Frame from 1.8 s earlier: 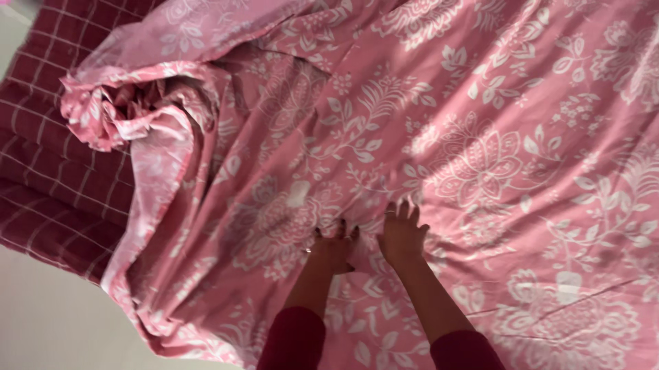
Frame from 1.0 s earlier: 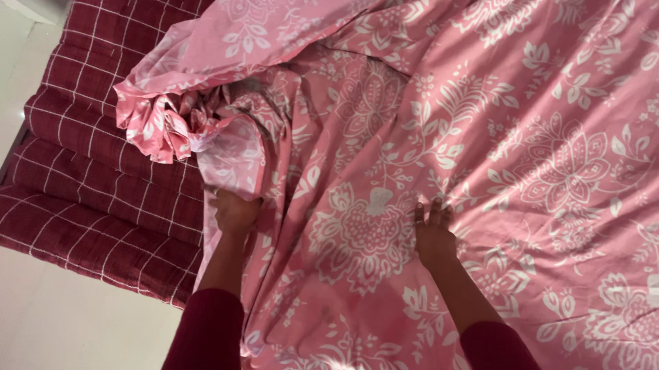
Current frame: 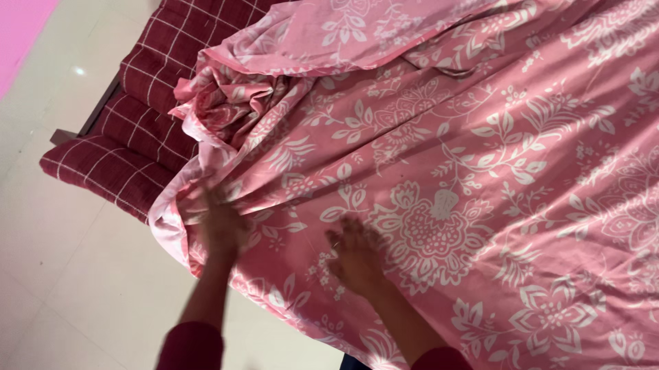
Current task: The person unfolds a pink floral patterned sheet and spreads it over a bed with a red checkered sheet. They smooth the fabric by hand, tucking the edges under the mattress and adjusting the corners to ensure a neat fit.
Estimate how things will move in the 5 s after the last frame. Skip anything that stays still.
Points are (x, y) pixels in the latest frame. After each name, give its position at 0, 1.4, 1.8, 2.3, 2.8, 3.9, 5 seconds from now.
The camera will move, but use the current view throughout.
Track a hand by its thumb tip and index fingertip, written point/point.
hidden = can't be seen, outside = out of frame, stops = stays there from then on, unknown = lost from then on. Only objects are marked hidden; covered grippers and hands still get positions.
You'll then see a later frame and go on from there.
pink floral bedsheet: (438, 170) (431, 202) (407, 201) (404, 197) (385, 199) (399, 182) (380, 176)
left hand: (243, 225)/(232, 214) (304, 222)/(306, 221) (278, 219)/(280, 201) (194, 164)/(189, 164) (24, 182)/(17, 185) (175, 162)/(156, 143) (247, 179)/(225, 144)
right hand: (330, 262)/(328, 229) (350, 267)/(359, 235) (365, 250)/(377, 223) (209, 282)/(222, 269) (151, 331)/(141, 301) (324, 211)/(321, 178) (301, 214)/(293, 179)

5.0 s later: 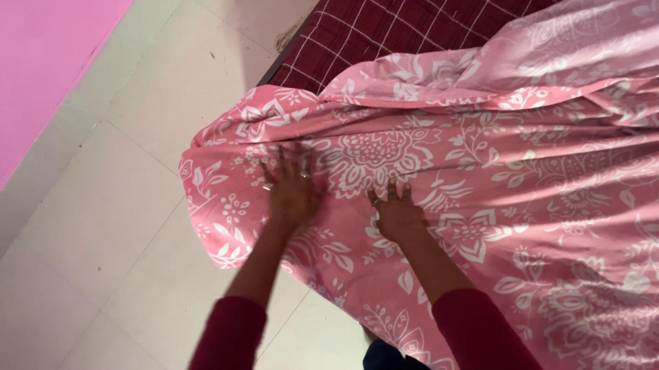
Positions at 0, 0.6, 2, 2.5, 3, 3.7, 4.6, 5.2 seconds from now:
pink floral bedsheet: (474, 190) (483, 180) outside outside outside outside (481, 295) (465, 304)
left hand: (330, 184)/(312, 146) (341, 207)/(330, 193) (512, 311)/(515, 255) (603, 337)/(624, 285) (446, 251)/(493, 212) (316, 228)/(348, 214) (325, 198)/(323, 186) (334, 188)/(333, 171)
right hand: (376, 223)/(369, 186) (368, 237)/(362, 206) (567, 231)/(578, 209) (597, 256)/(605, 234) (543, 289)/(556, 276) (366, 304)/(389, 301) (277, 285)/(317, 289) (303, 296)/(322, 296)

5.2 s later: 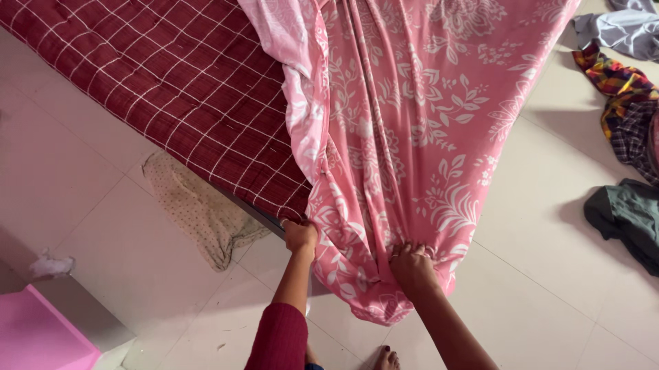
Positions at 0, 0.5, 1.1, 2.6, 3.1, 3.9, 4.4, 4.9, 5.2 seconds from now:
pink floral bedsheet: (412, 118) (406, 127) (405, 138) (383, 133) (370, 140) (372, 135) (373, 130) (351, 99) (335, 76)
left hand: (307, 221)/(292, 222) (288, 249)/(278, 248) (315, 181)/(293, 171) (271, 204)/(267, 219) (215, 212)/(202, 214) (379, 254)/(367, 213) (360, 243)/(358, 223) (225, 186)/(223, 175) (171, 153)/(163, 149)
right hand: (403, 260)/(404, 242) (384, 293)/(390, 269) (459, 237)/(456, 232) (381, 249)/(385, 246) (343, 271)/(338, 261) (394, 240)/(402, 215) (394, 253)/(401, 226) (384, 197)/(389, 199) (302, 168)/(305, 159)

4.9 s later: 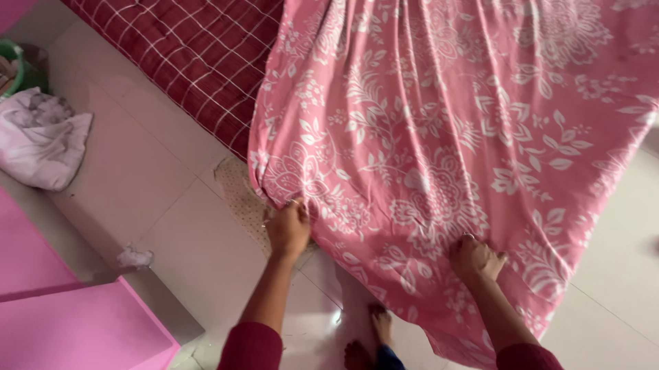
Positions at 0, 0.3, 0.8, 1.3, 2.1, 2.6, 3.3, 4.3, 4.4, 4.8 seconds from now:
pink floral bedsheet: (438, 144) (424, 118) (367, 95) (351, 109) (336, 134) (350, 114) (365, 72) (347, 14) (349, 10) (335, 31)
left hand: (304, 215)/(303, 203) (252, 171)/(245, 165) (246, 156)/(239, 165) (241, 130)/(238, 133) (146, 190)/(142, 182) (237, 152)/(234, 144) (228, 154)/(226, 149) (230, 78)/(214, 69) (236, 75)/(215, 66) (221, 82)/(220, 85)
right hand: (455, 243)/(458, 244) (375, 202)/(378, 193) (251, 183)/(250, 178) (227, 201)/(235, 203) (248, 200)/(243, 197) (290, 191)/(299, 170) (286, 168)/(288, 145) (277, 80)/(274, 63) (276, 78)/(272, 62) (261, 74)/(262, 58)

